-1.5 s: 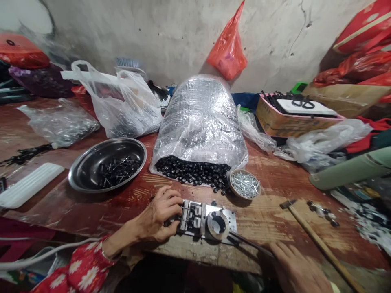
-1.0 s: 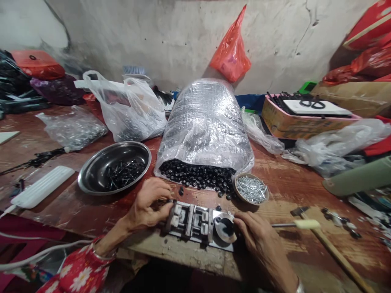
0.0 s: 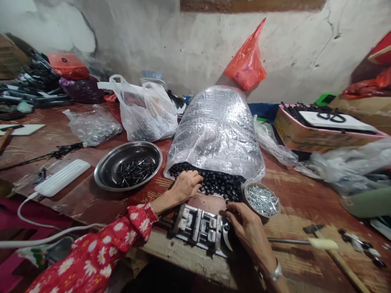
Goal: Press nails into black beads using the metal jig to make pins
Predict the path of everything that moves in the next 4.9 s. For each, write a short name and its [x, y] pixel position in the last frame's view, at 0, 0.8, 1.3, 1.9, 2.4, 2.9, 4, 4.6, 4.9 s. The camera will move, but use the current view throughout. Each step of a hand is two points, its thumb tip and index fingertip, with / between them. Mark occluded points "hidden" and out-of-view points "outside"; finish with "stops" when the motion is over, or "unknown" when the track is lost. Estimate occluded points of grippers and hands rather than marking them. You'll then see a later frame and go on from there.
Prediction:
left hand: [199, 185]/[201, 183] [185, 225]/[186, 224] [187, 228]/[186, 230] [186, 225]/[186, 227] [184, 223]/[185, 225] [193, 191]/[195, 190] [193, 191]/[196, 191] [190, 211]/[194, 210] [187, 215]/[190, 213]
right hand: [228, 211]/[225, 210] [214, 237]/[207, 234] [212, 236]/[207, 232] [211, 237]/[208, 231] [211, 236]/[208, 234] [214, 197]/[212, 199] [224, 220]/[221, 215] [214, 223]/[210, 221] [213, 220]/[210, 221]

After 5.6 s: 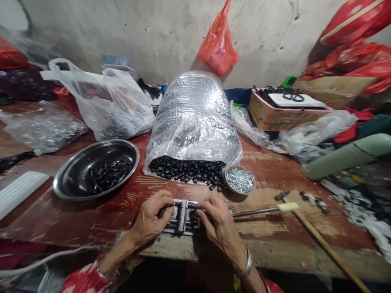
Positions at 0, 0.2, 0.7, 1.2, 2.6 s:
right hand: [201, 208]/[197, 210] [228, 194]/[224, 192] [238, 176]/[234, 177] [243, 176]/[240, 179] [193, 216]/[188, 220]

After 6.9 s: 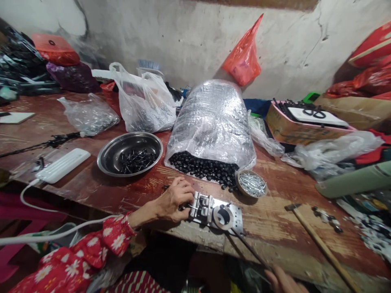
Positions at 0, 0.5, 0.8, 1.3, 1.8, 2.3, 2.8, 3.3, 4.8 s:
metal jig lever with cream handle: hidden [282, 254] [283, 237] [277, 214] stops
finished black bead pins: [185, 207] [170, 171] [141, 158] hidden hidden hidden hidden hidden hidden
left hand: [187, 209]/[192, 206] [181, 179]/[180, 177] [146, 158]/[143, 155] [196, 169]/[197, 164] [196, 167]/[199, 164] [198, 170]/[202, 168] [193, 177]/[198, 176] [188, 191]/[195, 188] [188, 206]/[189, 207]

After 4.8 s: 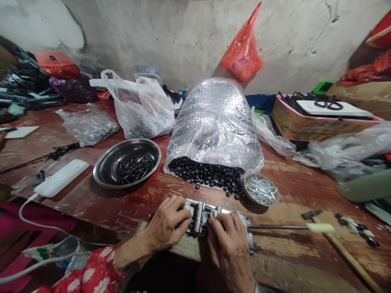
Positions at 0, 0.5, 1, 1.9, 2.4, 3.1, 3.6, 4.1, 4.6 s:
left hand: [189, 218]/[190, 219] [191, 185]/[193, 185] [190, 181]/[192, 182] [188, 207]/[191, 208] stops
right hand: [214, 229]/[208, 225] [207, 199]/[205, 199] [201, 186]/[200, 188] [216, 214]/[211, 213] [216, 213]/[211, 214] [213, 214]/[211, 214] [213, 214]/[212, 215] [265, 190]/[263, 191] [259, 188]/[258, 188]

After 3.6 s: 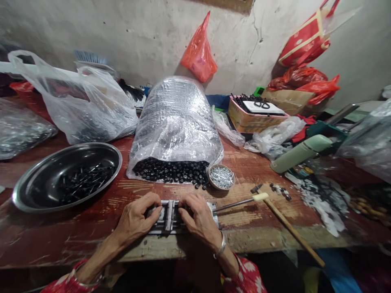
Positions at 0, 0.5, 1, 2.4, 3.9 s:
right hand: [183, 209]/[181, 210] [225, 177]/[224, 178] [221, 177]/[220, 177] [223, 176]/[221, 180] [180, 207]/[177, 213]

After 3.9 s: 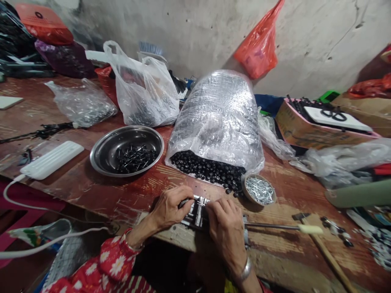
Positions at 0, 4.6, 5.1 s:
metal jig lever with cream handle: [286, 227] [288, 259] [295, 238]
right hand: [212, 207]/[208, 212] [276, 253]/[278, 254] [246, 228]/[244, 217]

